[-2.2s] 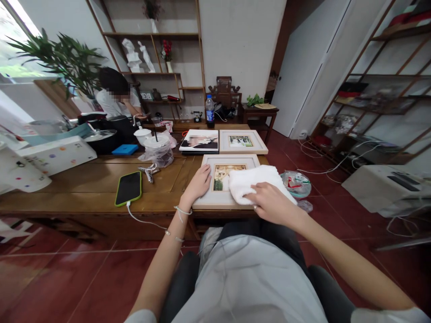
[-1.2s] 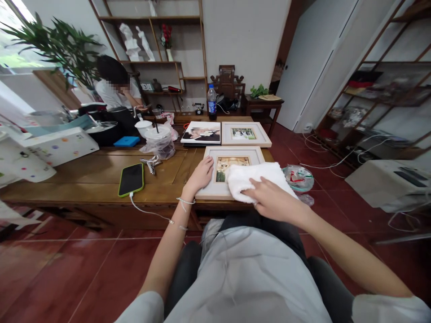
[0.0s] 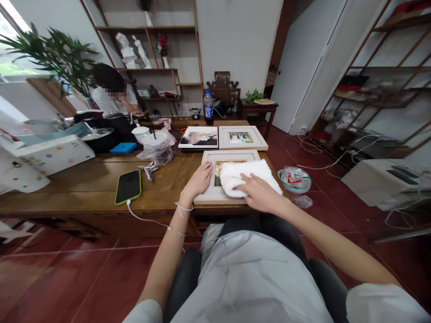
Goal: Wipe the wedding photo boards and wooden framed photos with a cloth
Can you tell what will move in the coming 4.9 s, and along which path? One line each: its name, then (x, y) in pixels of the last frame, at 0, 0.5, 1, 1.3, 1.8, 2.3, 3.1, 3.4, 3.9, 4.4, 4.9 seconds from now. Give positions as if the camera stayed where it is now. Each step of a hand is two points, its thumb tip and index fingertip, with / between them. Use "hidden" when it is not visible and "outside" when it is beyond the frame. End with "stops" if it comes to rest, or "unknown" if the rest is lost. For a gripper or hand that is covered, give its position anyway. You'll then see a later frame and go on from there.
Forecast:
white folded cloth: (248, 177) (249, 157) (248, 173) (249, 151) (252, 189) (246, 149) (244, 166) (234, 157) (242, 182) (223, 153) (263, 153)
right hand: (248, 196)/(232, 189) (247, 171)/(234, 168) (246, 192)/(231, 183) (245, 164)/(235, 154) (256, 210)/(234, 204) (245, 164)/(232, 156) (241, 182)/(227, 175) (228, 170)/(218, 166) (248, 191)/(229, 192) (225, 161)/(211, 159) (266, 161)/(252, 163)

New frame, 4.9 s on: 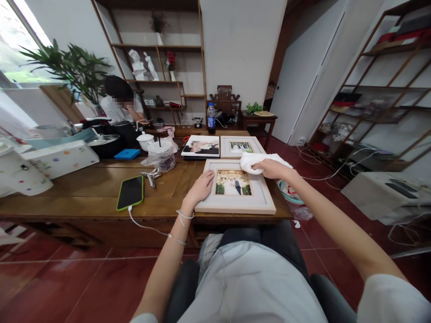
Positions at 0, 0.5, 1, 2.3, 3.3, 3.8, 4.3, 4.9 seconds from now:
white folded cloth: (263, 163) (260, 156) (260, 189) (256, 177) (264, 180) (254, 161) (260, 192) (251, 165)
right hand: (265, 171)/(252, 173) (260, 167)/(247, 161) (268, 203)/(251, 202) (251, 191)/(240, 182) (275, 196)/(261, 196) (253, 172)/(242, 167) (261, 211)/(246, 205) (246, 176)/(238, 173)

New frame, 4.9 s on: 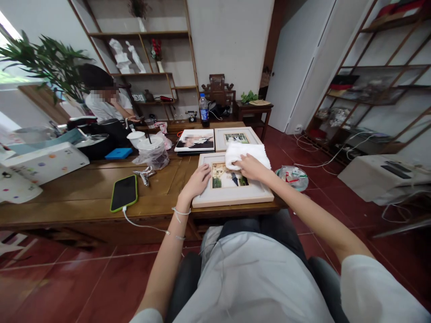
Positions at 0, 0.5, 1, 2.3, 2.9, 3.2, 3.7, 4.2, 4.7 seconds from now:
white folded cloth: (247, 156) (250, 174) (247, 154) (247, 170) (245, 158) (240, 157) (240, 187) (228, 180) (264, 177)
right hand: (243, 168)/(234, 165) (249, 191)/(235, 183) (245, 166)/(233, 162) (247, 186)/(233, 184) (244, 172)/(231, 166) (238, 171)/(227, 169) (242, 205)/(223, 202) (224, 197)/(211, 192) (264, 193)/(251, 194)

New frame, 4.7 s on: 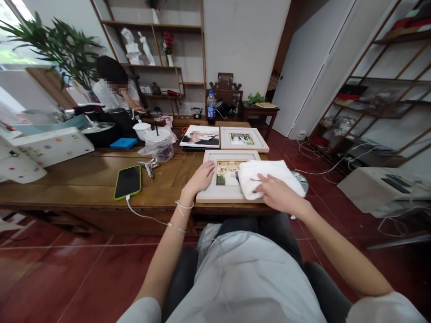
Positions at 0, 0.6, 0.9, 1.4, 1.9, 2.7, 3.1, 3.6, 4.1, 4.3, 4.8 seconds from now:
white folded cloth: (268, 179) (241, 142) (226, 153) (268, 141) (256, 153) (253, 164) (247, 153) (244, 185) (246, 158) (231, 176) (248, 180)
right hand: (267, 194)/(253, 194) (245, 157)/(230, 151) (226, 162)/(216, 162) (273, 149)/(263, 141) (251, 164)/(242, 159) (252, 175)/(239, 167) (244, 166)/(234, 160) (244, 201)/(227, 194) (246, 171)/(234, 164) (224, 189)/(214, 181) (240, 195)/(234, 193)

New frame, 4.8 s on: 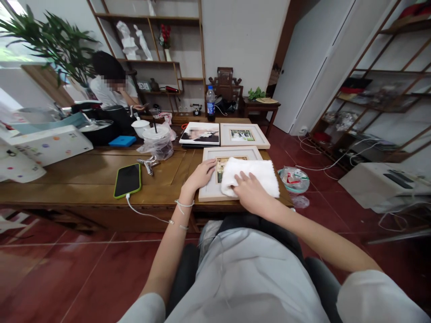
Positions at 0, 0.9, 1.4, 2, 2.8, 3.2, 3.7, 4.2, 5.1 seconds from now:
white folded cloth: (249, 177) (251, 147) (255, 173) (253, 150) (260, 184) (256, 154) (257, 169) (253, 167) (251, 181)
right hand: (241, 192)/(235, 190) (258, 155)/(246, 151) (266, 187)/(247, 186) (252, 164)/(243, 154) (267, 203)/(245, 194) (254, 166)/(243, 157) (259, 183)/(242, 179) (255, 182)/(239, 175) (250, 197)/(233, 190)

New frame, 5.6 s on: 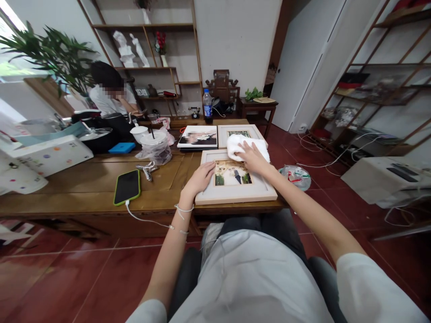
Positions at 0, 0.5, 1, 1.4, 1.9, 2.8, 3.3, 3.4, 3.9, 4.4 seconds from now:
white folded cloth: (247, 148) (251, 173) (259, 140) (247, 151) (254, 183) (248, 161) (250, 177) (249, 169) (247, 156) (243, 191)
right hand: (248, 161)/(235, 153) (260, 185)/(239, 187) (260, 154)/(247, 150) (248, 163)/(237, 161) (256, 199)/(237, 193) (248, 175)/(235, 173) (253, 193)/(234, 189) (252, 185)/(234, 182) (244, 170)/(232, 168) (245, 213)/(224, 205)

